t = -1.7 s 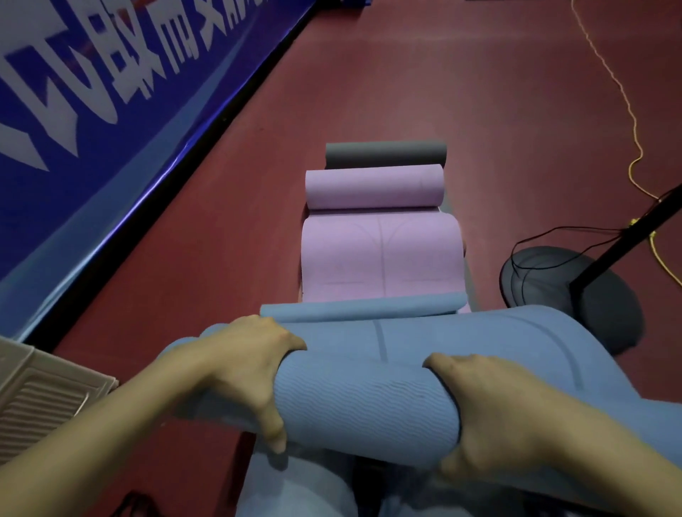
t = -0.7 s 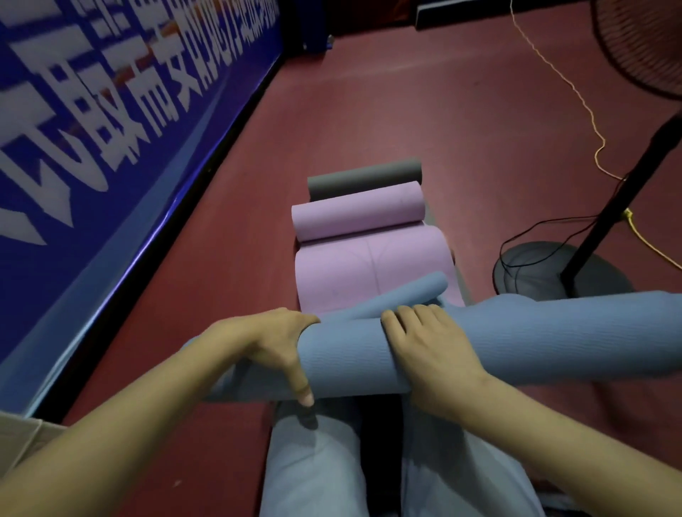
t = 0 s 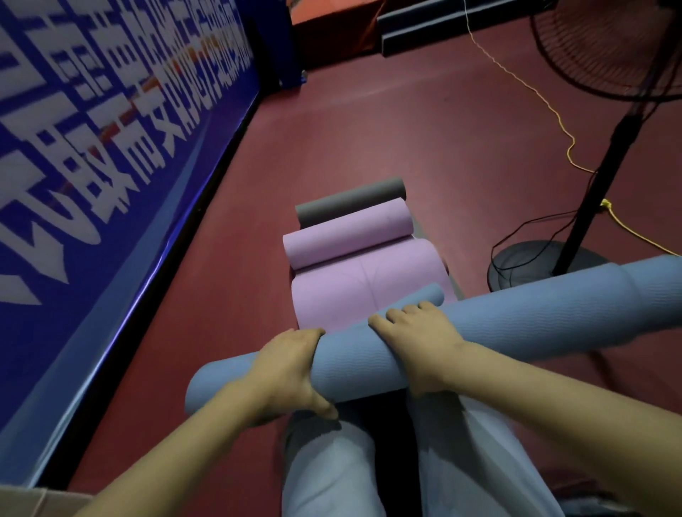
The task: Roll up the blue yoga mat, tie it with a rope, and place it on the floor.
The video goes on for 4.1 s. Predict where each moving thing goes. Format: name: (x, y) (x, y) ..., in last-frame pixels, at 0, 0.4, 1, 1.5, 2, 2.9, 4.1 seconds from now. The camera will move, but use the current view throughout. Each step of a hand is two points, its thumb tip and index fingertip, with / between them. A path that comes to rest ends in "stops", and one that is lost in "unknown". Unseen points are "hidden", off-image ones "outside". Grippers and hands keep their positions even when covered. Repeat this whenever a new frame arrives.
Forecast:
blue yoga mat: (437, 338) (437, 332) (437, 326) (444, 316) (438, 348) (432, 396) (406, 351)
left hand: (338, 420)/(332, 344) (341, 404)/(334, 342) (337, 395)/(326, 343) (342, 389)/(330, 336) (346, 418)/(331, 354) (361, 463)/(368, 384) (310, 432)/(304, 354)
right hand: (419, 383)/(380, 326) (420, 382)/(374, 314) (418, 370)/(373, 308) (411, 363)/(381, 311) (436, 393)/(396, 327) (456, 460)/(405, 372) (397, 401)/(349, 294)

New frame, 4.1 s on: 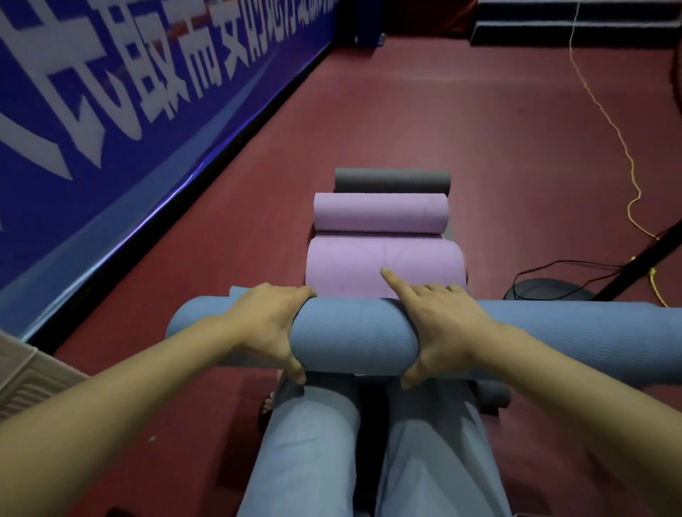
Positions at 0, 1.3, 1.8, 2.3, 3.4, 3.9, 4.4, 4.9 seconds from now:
blue yoga mat: (426, 337) (433, 399) (449, 360) (449, 349) (433, 400) (450, 379) (446, 362) (436, 397)
left hand: (308, 381)/(320, 307) (308, 442)/(319, 367) (311, 370)/(347, 317) (324, 341)/(325, 316) (322, 442)/(325, 365) (310, 396)/(341, 336) (336, 355)/(348, 317) (320, 428)/(340, 376)
right hand: (402, 381)/(386, 263) (443, 469)/(437, 378) (415, 392)/(418, 327) (425, 404)/(415, 309) (410, 394)/(434, 365) (409, 338)/(426, 345) (400, 304)/(441, 332) (409, 336)/(452, 364)

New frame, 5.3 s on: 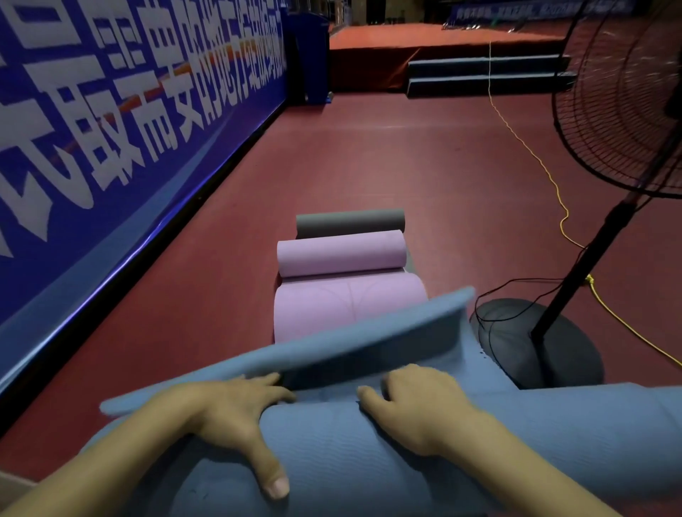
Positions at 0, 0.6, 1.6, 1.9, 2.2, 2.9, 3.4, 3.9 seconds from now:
blue yoga mat: (400, 448) (390, 408) (382, 461) (385, 405) (385, 420) (455, 225) (347, 182) (150, 284)
left hand: (279, 498)/(305, 402) (296, 391)/(304, 361) (272, 492)/(307, 425) (288, 369)/(290, 346) (271, 424)/(302, 399) (291, 326)/(309, 267) (312, 352)/(280, 257) (154, 446)/(116, 353)
right hand: (359, 380)/(402, 405) (339, 355)/(371, 374) (348, 378)/(381, 395) (367, 362)/(380, 369) (342, 459)/(386, 496) (361, 326)/(389, 289) (295, 383)/(312, 310) (158, 430)/(134, 380)

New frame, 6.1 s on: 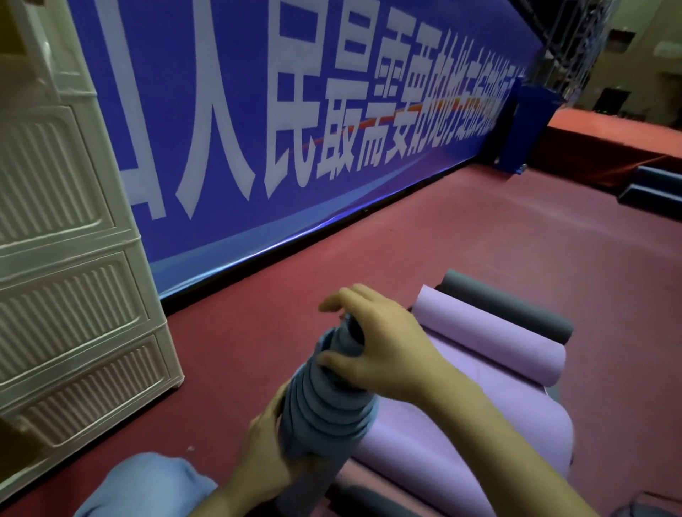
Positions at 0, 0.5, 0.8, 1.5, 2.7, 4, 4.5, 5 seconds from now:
blue yoga mat: (323, 421) (313, 439) (313, 428) (301, 425) (286, 406) hidden hidden (277, 392)
left hand: (325, 457)/(299, 372) (323, 462)/(292, 381) (328, 441)/(292, 367) (320, 418)/(283, 360) (190, 374)/(187, 357) unknown
right hand: (320, 355)/(322, 312) (301, 385)/(317, 350) (303, 367)/(313, 331) (290, 356)/(296, 349) (215, 401)/(236, 319) unknown

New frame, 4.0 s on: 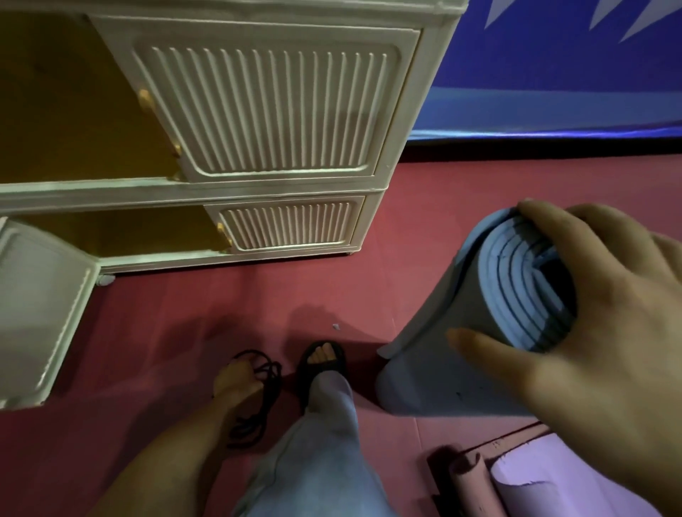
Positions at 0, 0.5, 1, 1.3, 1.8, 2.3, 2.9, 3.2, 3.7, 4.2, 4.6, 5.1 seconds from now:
blue yoga mat: hidden hidden (459, 353) (421, 343) (425, 401) (428, 391) (428, 391) (428, 391) (428, 391) (466, 446) outside (228, 316)
black rope loop: (254, 400) (246, 394) (237, 388) (256, 399) hidden hidden hidden hidden outside outside hidden outside

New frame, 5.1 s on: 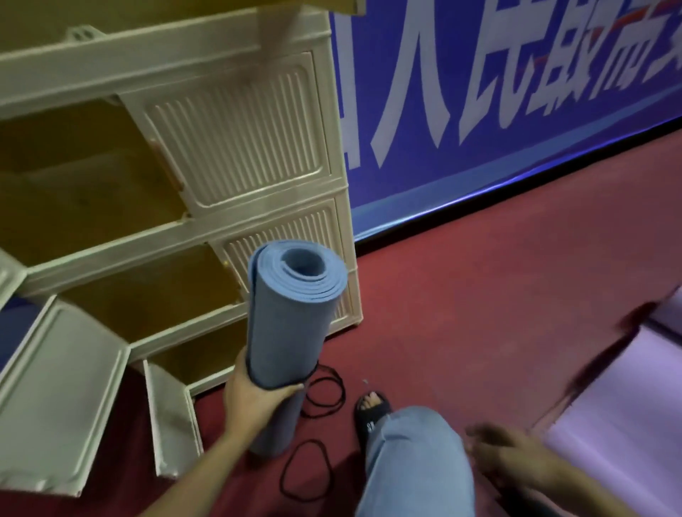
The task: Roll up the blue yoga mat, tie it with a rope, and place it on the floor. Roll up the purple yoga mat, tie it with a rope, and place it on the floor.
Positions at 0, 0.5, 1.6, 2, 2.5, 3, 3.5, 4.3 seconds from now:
blue yoga mat: (286, 346) (210, 352) (218, 346) (211, 359) (198, 367) hidden hidden hidden
black rope loop: (279, 384) (216, 369) (235, 362) (234, 377) (223, 398) hidden hidden hidden
purple yoga mat: (634, 416) (634, 416) (634, 416) (634, 416) (634, 416) (634, 416) outside outside
left hand: (305, 388)/(260, 345) (245, 362)/(194, 361) (263, 363)/(198, 379) (267, 385)/(224, 408) (451, 345)/(442, 362) outside outside/(623, 473) outside
right hand: (460, 450)/(468, 437) (430, 409)/(419, 408) (310, 376)/(315, 372) (318, 385)/(322, 382) (460, 356)/(468, 373) outside outside outside

